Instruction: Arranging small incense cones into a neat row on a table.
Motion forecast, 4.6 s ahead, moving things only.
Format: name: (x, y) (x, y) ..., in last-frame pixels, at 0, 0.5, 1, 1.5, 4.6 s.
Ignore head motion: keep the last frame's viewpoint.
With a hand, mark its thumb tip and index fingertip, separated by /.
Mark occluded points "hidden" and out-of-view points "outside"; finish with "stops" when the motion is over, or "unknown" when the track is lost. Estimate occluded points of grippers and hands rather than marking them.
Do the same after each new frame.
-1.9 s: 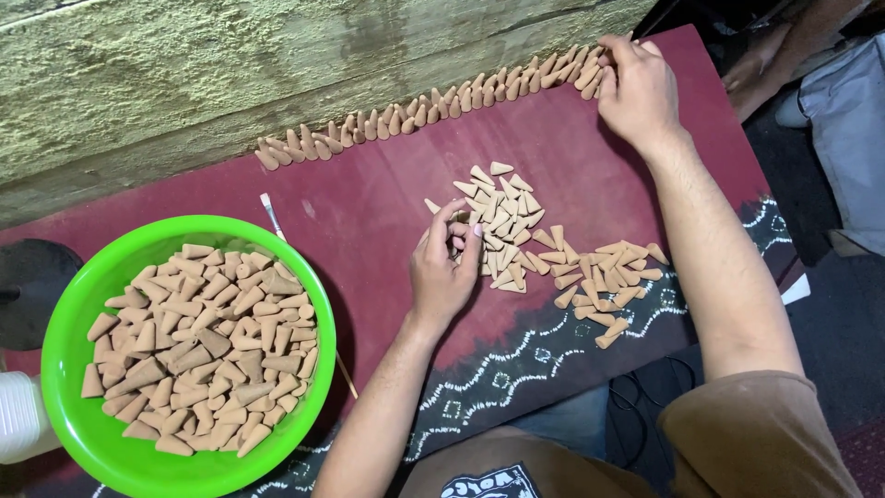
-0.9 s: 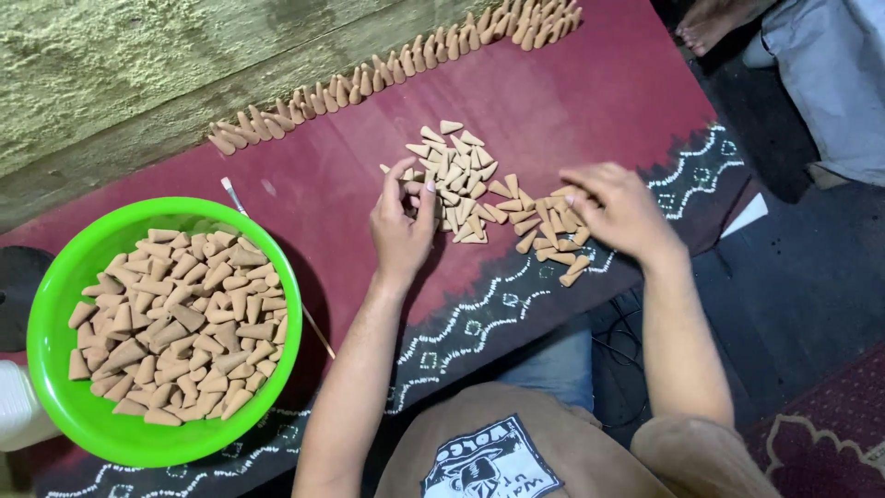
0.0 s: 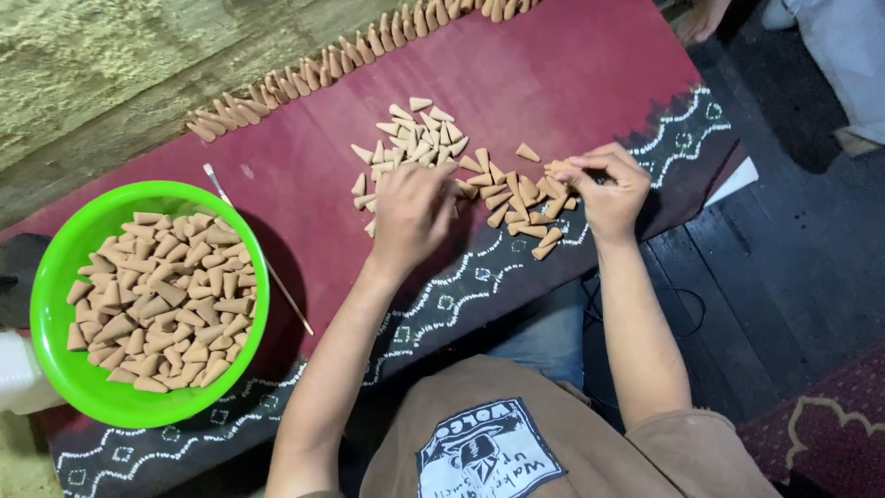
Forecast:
small bunch of tan incense cones: (561, 170) (574, 162) (555, 159) (503, 197) hidden
left hand: (453, 187)/(456, 168) (517, 194)/(525, 170) (519, 181)/(524, 168) (501, 205)/(499, 188) (371, 202)/(368, 188)
right hand: (550, 168)/(567, 156) (564, 159)/(579, 152) (555, 163)/(566, 156) (521, 194)/(522, 193) unknown

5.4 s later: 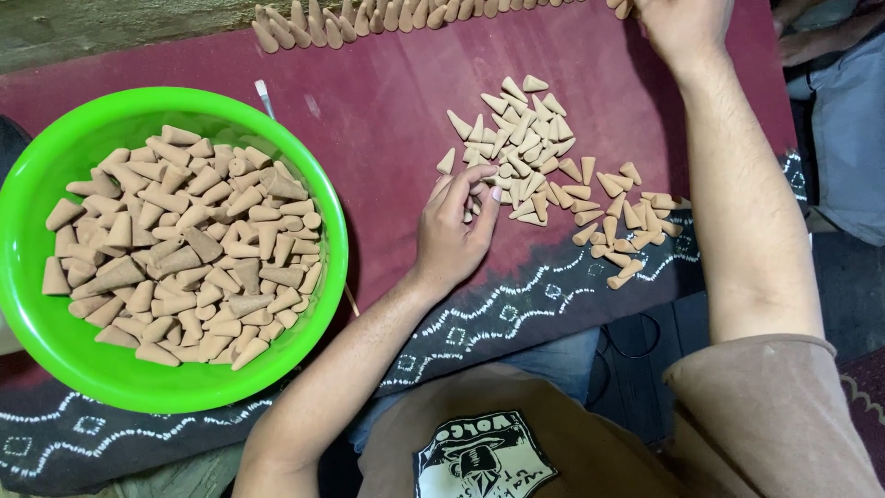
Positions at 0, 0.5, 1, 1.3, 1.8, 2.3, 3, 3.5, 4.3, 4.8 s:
small bunch of tan incense cones: hidden hidden hidden (607, 206) (541, 247) (606, 216) (537, 218) (568, 201) (604, 19) (614, 16)
left hand: (497, 191)/(495, 174) (500, 189)/(500, 171) (496, 195)/(496, 179) (512, 213)/(515, 195) (535, 256)/(541, 241) (528, 238)/(527, 221) (522, 231)/(513, 219) (528, 222)/(521, 216) (476, 177)/(471, 163) (476, 176)/(471, 161)

